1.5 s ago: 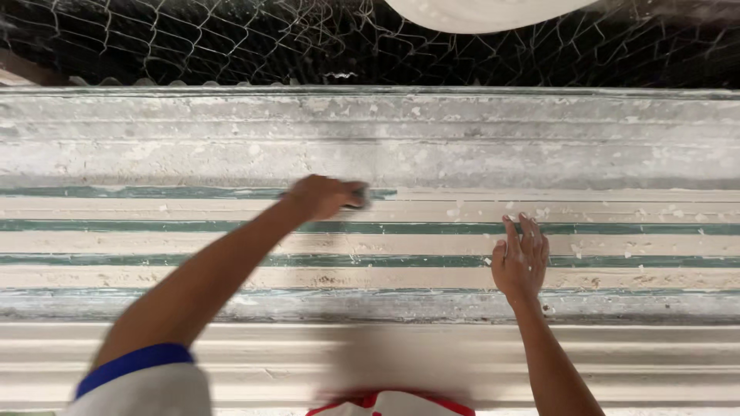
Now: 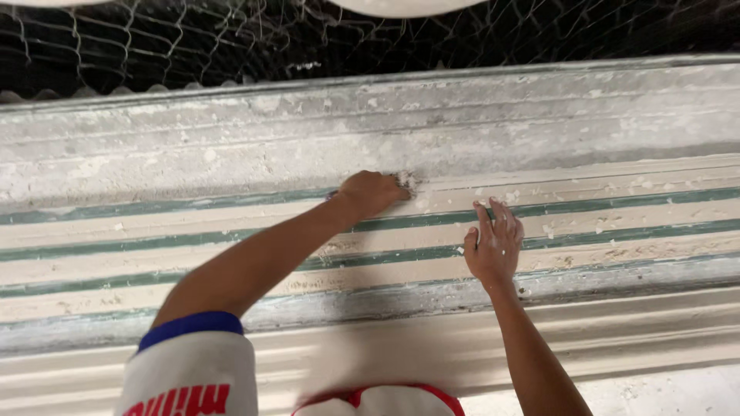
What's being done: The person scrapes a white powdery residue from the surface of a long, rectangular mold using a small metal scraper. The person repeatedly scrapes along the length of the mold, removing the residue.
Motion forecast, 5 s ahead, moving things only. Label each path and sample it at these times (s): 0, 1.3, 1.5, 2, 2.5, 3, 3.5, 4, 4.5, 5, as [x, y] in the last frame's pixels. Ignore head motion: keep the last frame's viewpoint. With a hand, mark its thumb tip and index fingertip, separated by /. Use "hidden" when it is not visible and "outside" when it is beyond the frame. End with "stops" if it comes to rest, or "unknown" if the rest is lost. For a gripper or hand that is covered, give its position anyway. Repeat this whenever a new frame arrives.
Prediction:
small metal scraper: [393, 186] [397, 183] [323, 176] [412, 172] [398, 186] [435, 200] [442, 197] [465, 204] [493, 191] [540, 192]
left hand: [384, 201]/[397, 201] [392, 192]/[408, 183] [331, 183]/[346, 178] [406, 180]/[414, 181] [380, 196]/[407, 196] [433, 209]/[452, 202] [430, 207]/[454, 206] [461, 209]/[480, 207] [485, 201]/[502, 202] [527, 199]/[549, 201]
right hand: [474, 229]/[476, 206] [478, 231]/[481, 208] [480, 229]/[483, 205] [479, 229]/[482, 206] [474, 229]/[479, 207] [622, 217]/[630, 196] [625, 219]/[631, 198] [633, 217]/[639, 197] stops

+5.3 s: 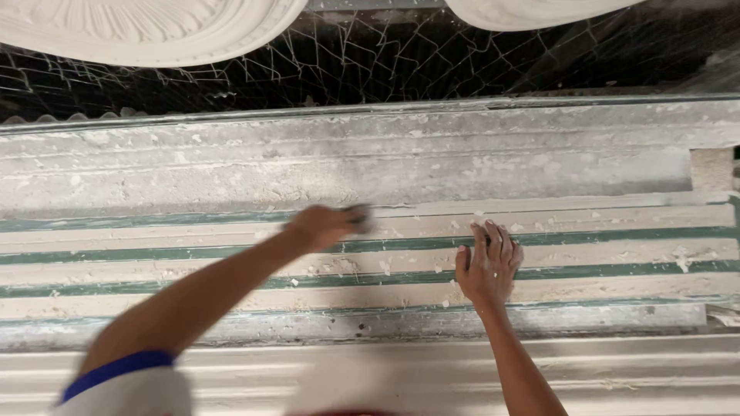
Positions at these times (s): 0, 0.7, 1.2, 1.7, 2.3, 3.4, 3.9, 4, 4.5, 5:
small metal scraper: [351, 218] [401, 208] [451, 212] [366, 203] [218, 208] [440, 193] [443, 210] [447, 211] [492, 210] [496, 217]
left hand: [342, 226]/[370, 225] [381, 218]/[398, 222] [426, 219]/[443, 218] [366, 216]/[370, 213] [236, 211]/[245, 203] [428, 198]/[439, 196] [427, 224]/[447, 222] [428, 226]/[449, 226] [475, 220]/[497, 221] [486, 229]/[491, 230]
right hand: [465, 248]/[474, 228] [463, 246]/[470, 224] [465, 247]/[473, 226] [464, 247]/[471, 228] [457, 247]/[469, 227] [454, 256]/[464, 233] [626, 248]/[647, 231] [629, 246]/[648, 229] [632, 255]/[652, 234] [636, 253]/[654, 232]

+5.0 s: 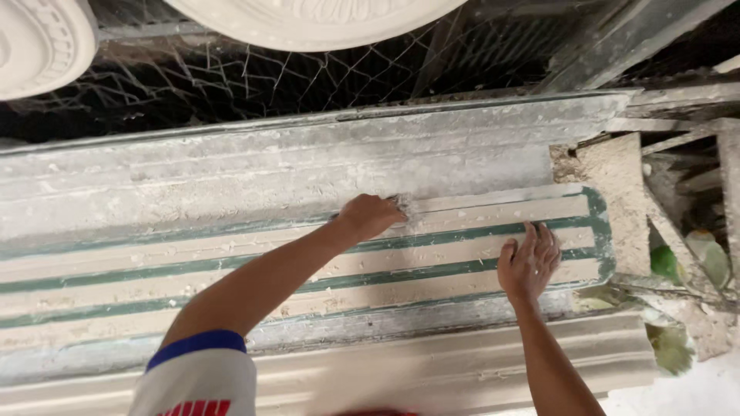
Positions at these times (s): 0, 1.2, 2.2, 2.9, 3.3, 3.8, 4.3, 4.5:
small metal scraper: [393, 207] [441, 193] [462, 203] [485, 210] [426, 206] [426, 206] [492, 201] [500, 194]
left hand: [382, 219]/[390, 219] [426, 206]/[444, 212] [455, 217]/[464, 214] [477, 222]/[485, 217] [434, 217]/[438, 209] [434, 213]/[449, 211] [482, 205]/[501, 210] [488, 203]/[512, 206]
right hand: [510, 240]/[526, 220] [511, 236]/[525, 217] [591, 235]/[611, 220] [601, 235]/[621, 218] [606, 233]/[626, 217] [603, 231]/[624, 215] [609, 230]/[631, 212] [611, 230]/[635, 213]

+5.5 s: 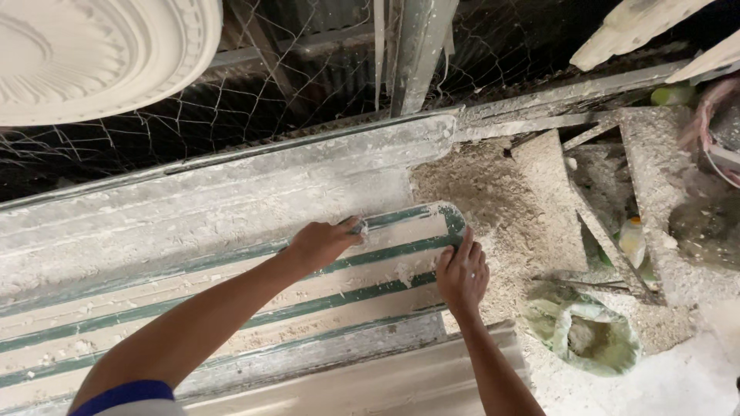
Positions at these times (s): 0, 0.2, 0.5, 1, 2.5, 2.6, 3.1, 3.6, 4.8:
small metal scraper: [353, 229] [417, 211] [366, 223] [377, 215] [334, 258] [290, 324] outside outside outside
left hand: [350, 235]/[369, 235] [408, 226]/[415, 221] [362, 234]/[378, 233] [363, 220]/[381, 218] [336, 269]/[337, 266] [291, 332]/[295, 334] outside outside outside
right hand: [451, 247]/[471, 226] [451, 247]/[471, 227] [450, 248]/[470, 227] [446, 248]/[465, 227] [425, 231]/[442, 214] [405, 226]/[420, 209] [244, 395]/[253, 381] outside outside

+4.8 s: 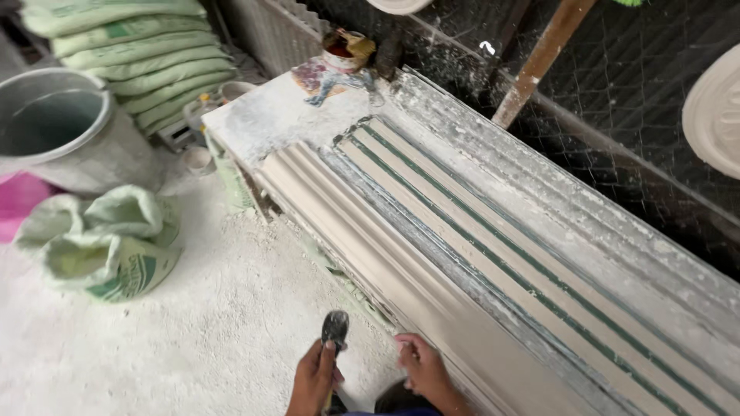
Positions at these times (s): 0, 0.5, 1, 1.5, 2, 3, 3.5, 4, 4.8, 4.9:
small metal scraper: [333, 336] [352, 232] [341, 136] [315, 103] [286, 82] [326, 87] [341, 103] [337, 90] [370, 135] [364, 121]
left hand: [333, 343]/[346, 349] [347, 223]/[359, 230] [327, 142]/[330, 125] [313, 121]/[314, 114] [278, 83]/[284, 76] [313, 68]/[325, 79] [332, 90]/[342, 99] [336, 72]/[345, 85] [359, 116]/[370, 127] [352, 108]/[363, 117]
right hand: [406, 349]/[401, 346] [369, 250]/[370, 240] [345, 148]/[348, 139] [317, 107]/[320, 107] [289, 88]/[295, 87] [386, 207]/[408, 220] [376, 208]/[404, 228] [366, 203]/[401, 226] [369, 203]/[403, 224] [370, 198]/[405, 219]

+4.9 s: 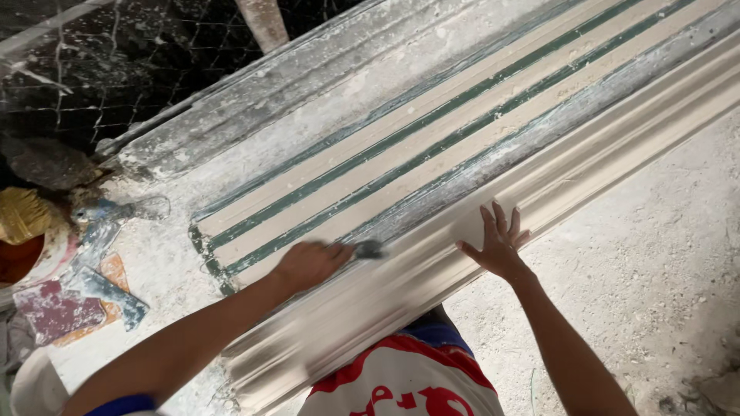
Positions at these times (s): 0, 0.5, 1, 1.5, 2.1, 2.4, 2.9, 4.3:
small metal scraper: [360, 250] [428, 206] [494, 165] [448, 202] [526, 154] [525, 151] [631, 86] [719, 34]
left hand: [335, 265]/[353, 250] [401, 213]/[414, 203] [465, 180]/[475, 168] [421, 216]/[444, 197] [500, 166]/[515, 156] [503, 156]/[514, 150] [606, 92]/[614, 87] [695, 40]/[710, 33]
right hand: [457, 250]/[484, 210] [465, 240]/[490, 199] [481, 244]/[494, 207] [572, 179]/[595, 142] [570, 181]/[593, 143] [573, 177]/[599, 141] [594, 167]/[617, 135] outside

